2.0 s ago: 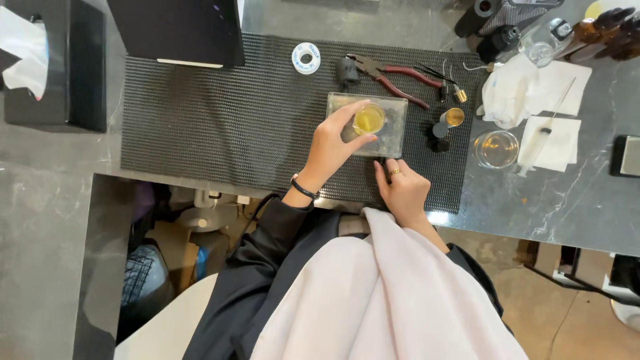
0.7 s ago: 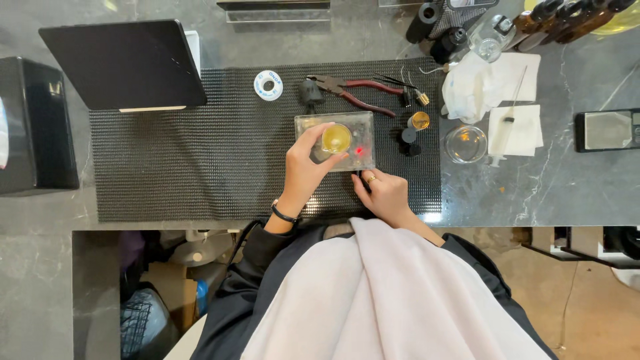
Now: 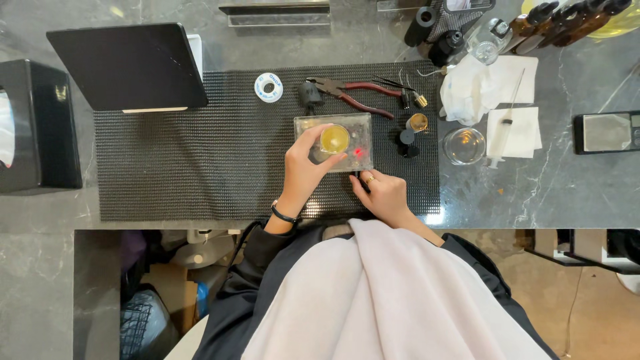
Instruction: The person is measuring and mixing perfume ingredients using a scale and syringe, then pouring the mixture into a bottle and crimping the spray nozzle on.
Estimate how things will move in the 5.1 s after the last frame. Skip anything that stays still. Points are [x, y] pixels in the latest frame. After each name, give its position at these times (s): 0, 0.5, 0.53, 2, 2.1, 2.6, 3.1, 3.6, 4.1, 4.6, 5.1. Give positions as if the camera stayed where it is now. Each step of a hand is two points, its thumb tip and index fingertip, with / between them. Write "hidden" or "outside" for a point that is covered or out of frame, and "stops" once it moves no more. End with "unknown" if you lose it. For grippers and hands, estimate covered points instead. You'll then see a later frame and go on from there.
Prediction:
black perfume bottle: [447, 47] [447, 47] [447, 47] [447, 47] [447, 47] [449, 47] outside [608, 131] [628, 149] [619, 135] [580, 129]
crumpled white tissue: [468, 91] [468, 91] [468, 91] [547, 174] [568, 160] [587, 160] outside [593, 119] outside outside [621, 133]
left hand: [346, 153]/[330, 122] [347, 154]/[330, 122] [347, 155]/[330, 122] [522, 130]/[501, 84] [481, 83]/[457, 51] [459, 59]/[439, 42] outside [623, 140]/[603, 118] outside/[622, 145] [629, 152]/[611, 118] [591, 143]/[562, 124]
right hand: [353, 179]/[365, 184] [353, 180]/[365, 185] [353, 180]/[365, 185] [545, 176]/[554, 159] [565, 168]/[575, 148] [599, 162]/[575, 148] outside/[621, 75] [596, 117]/[573, 107] [638, 130]/[625, 123] [628, 119]/[617, 119] [609, 119]/[609, 125]

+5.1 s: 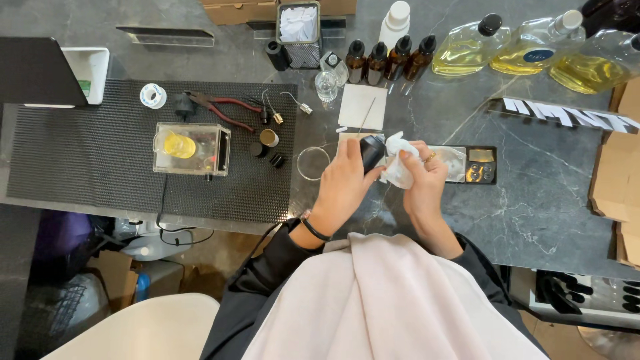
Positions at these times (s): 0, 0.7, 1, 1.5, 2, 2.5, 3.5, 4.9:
black perfume bottle: [370, 154] [367, 170] [372, 170] [378, 177] [382, 160] [372, 157] [375, 153] [356, 175]
crumpled white tissue: [399, 161] [396, 173] [389, 163] [413, 166] [402, 164] [427, 160] [368, 174] [381, 180]
left hand: [383, 169]/[358, 149] [384, 190]/[369, 158] [382, 190]/[362, 159] [377, 186]/[381, 177] [395, 176]/[377, 150] [381, 174]/[377, 146] [383, 181]/[365, 148] [362, 187]/[359, 150]
right hand: [403, 148]/[403, 153] [396, 167]/[389, 158] [394, 170]/[385, 165] [422, 155]/[418, 131] [411, 155]/[406, 129] [450, 136]/[449, 123] [370, 178]/[365, 173] [356, 193]/[359, 163]

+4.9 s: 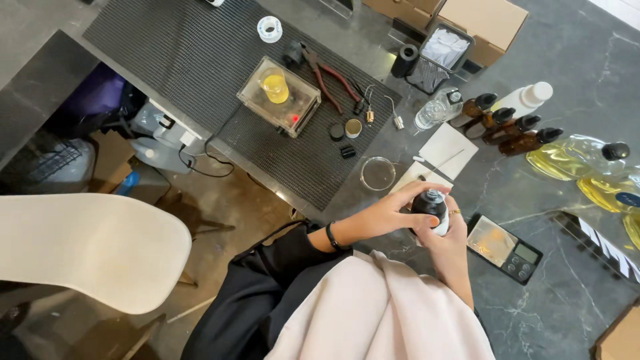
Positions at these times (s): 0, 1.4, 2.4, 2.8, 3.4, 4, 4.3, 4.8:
black perfume bottle: [429, 206] [363, 196] [433, 230] [438, 228] stops
crumpled white tissue: [440, 222] [394, 127] [404, 132] stops
left hand: [437, 221]/[446, 186] [375, 216]/[372, 183] [411, 247]/[430, 206] [339, 181]/[331, 166] [284, 147]/[267, 141] [281, 133]/[274, 134] [281, 133]/[274, 133] [280, 132]/[273, 138]
right hand: [414, 220]/[430, 196] [390, 149]/[387, 131] [424, 243]/[435, 218] [429, 242]/[442, 218] [444, 236]/[472, 212] [468, 229]/[486, 213] stops

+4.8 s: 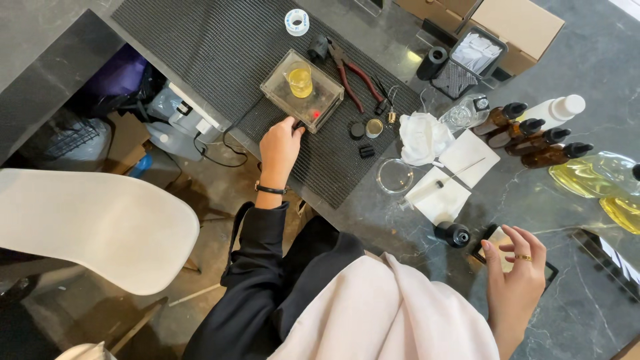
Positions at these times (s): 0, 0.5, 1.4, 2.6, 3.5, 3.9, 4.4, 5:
small glass beaker: [299, 81] [299, 81] [303, 87] [519, 266] [515, 256] [506, 254] stops
left hand: [300, 129]/[293, 135] [298, 126]/[293, 139] [317, 92]/[298, 76] [462, 263]/[482, 211] [460, 247]/[489, 221] [450, 241]/[480, 221] stops
right hand: [487, 242]/[502, 229] [488, 241]/[500, 229] [486, 245]/[498, 232] [494, 257]/[542, 252] [499, 255]/[538, 244] [497, 257]/[528, 243] [496, 261]/[525, 243] [496, 263]/[524, 241]

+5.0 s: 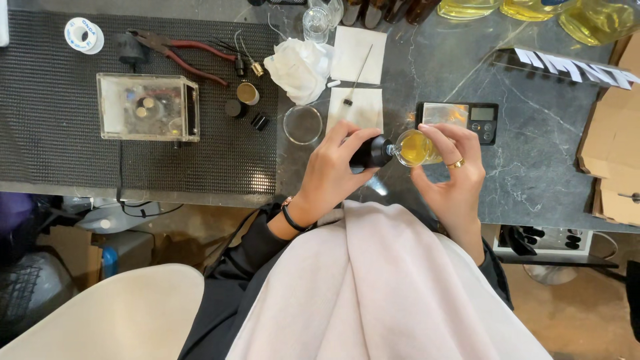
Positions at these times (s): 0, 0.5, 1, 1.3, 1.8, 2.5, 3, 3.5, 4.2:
small glass beaker: [418, 148] [419, 148] [420, 147] [423, 147] [431, 146] [431, 146] [431, 149] stops
black perfume bottle: [371, 153] [373, 154] [375, 155] [377, 155] [386, 154] stops
left hand: [372, 163]/[378, 133] [374, 165]/[379, 133] [377, 168]/[381, 133] [379, 168]/[381, 135] [386, 168]/[390, 134] stops
right hand: [418, 157]/[424, 125] [421, 159]/[424, 125] [425, 157]/[424, 125] [427, 157]/[426, 126] [436, 156]/[432, 126] [436, 156]/[431, 125] [438, 157]/[430, 126] stops

